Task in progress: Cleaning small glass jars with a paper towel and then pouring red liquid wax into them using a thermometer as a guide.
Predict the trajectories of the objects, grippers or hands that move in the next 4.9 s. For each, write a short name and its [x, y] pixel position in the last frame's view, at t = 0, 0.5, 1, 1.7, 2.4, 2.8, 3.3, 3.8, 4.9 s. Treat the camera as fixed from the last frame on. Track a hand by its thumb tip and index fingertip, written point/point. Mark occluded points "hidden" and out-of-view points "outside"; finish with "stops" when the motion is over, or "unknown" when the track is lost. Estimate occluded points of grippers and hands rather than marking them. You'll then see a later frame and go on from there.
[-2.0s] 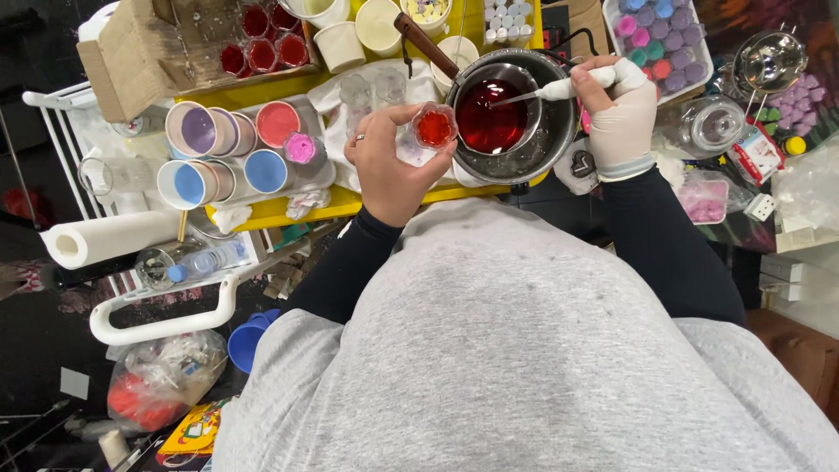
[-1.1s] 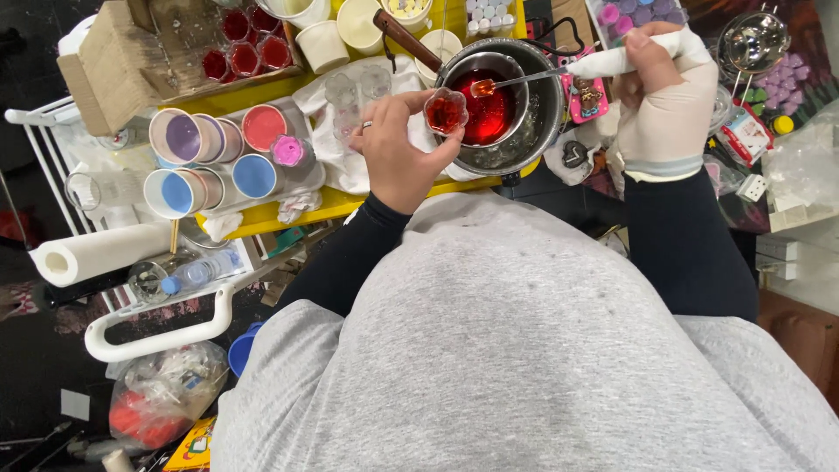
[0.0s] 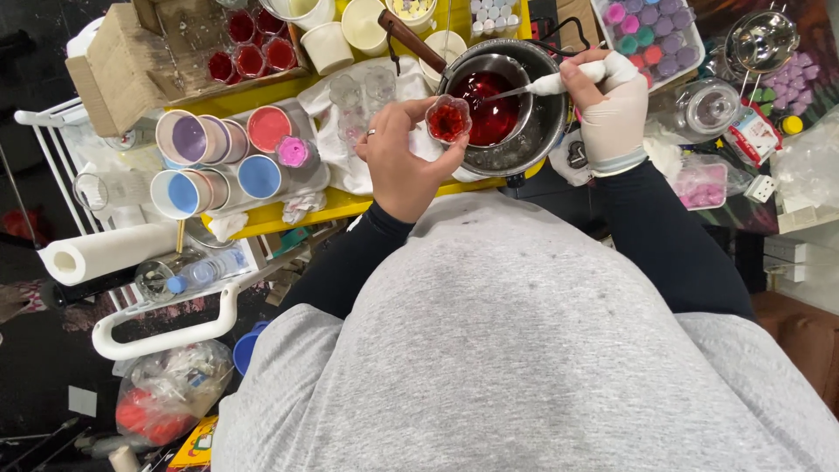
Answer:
small scalloped glass jar: [447, 121] [444, 120] [467, 116] [451, 122] [438, 128] [458, 118] [455, 121] [444, 122] [452, 122]
metal spoon with white wrapped handle: [537, 87] [553, 81] [553, 99] [543, 74] [554, 72] [538, 106] [560, 77] [543, 84] [571, 76]
left hand: [460, 142]/[436, 104] [459, 141]/[435, 105] [479, 140]/[456, 103] [464, 144]/[440, 107] [453, 148]/[429, 113] [470, 141]/[447, 104] [470, 144]/[446, 107] [460, 144]/[436, 107] [466, 145]/[443, 107]
right hand: [566, 67]/[570, 63] [599, 58]/[600, 56] [605, 89]/[605, 88] [576, 64]/[581, 58] [601, 52]/[601, 53] [591, 93]/[588, 96] [594, 73]/[600, 68] [583, 64]/[584, 64] [612, 67]/[613, 65]

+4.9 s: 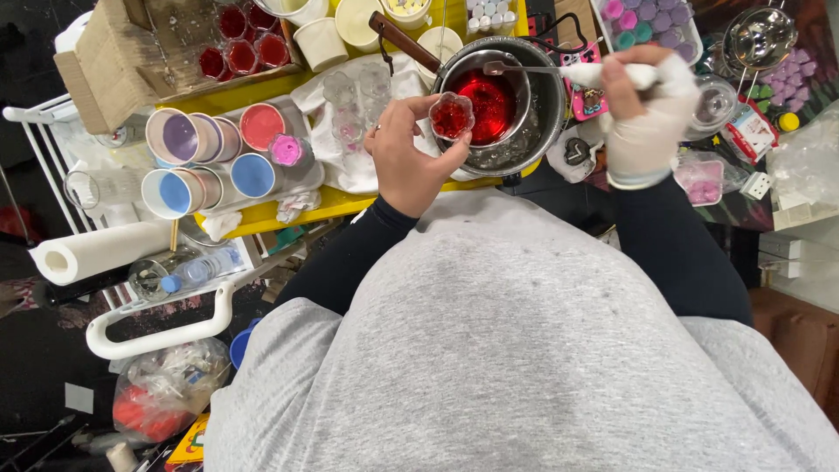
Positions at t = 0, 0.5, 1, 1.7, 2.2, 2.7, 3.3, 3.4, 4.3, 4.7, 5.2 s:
small scalloped glass jar: [451, 117] [436, 121] [453, 117] [456, 119] [446, 123] [469, 108] [454, 115] [448, 117] [460, 121] [455, 127] [445, 130]
metal spoon with white wrapped handle: [570, 72] [532, 80] [565, 75] [555, 68] [540, 75] [554, 94] [540, 78] [531, 79] [534, 119] [561, 75] [540, 80]
left hand: [465, 140]/[442, 102] [454, 142]/[425, 104] [467, 138]/[444, 101] [469, 142]/[444, 104] [460, 144]/[434, 108] [481, 132]/[458, 95] [469, 139]/[445, 100] [463, 140]/[439, 100] [474, 145]/[454, 106] [469, 150]/[447, 110] [460, 152]/[437, 114]
right hand: [612, 63]/[613, 62] [568, 60]/[570, 57] [621, 55]/[623, 54] [591, 57]/[595, 53] [582, 54]/[585, 51] [610, 80]/[607, 85] [569, 65]/[575, 60] [563, 62]/[569, 59] [576, 115]/[582, 121] [605, 64]/[611, 61] [584, 59]/[587, 56]

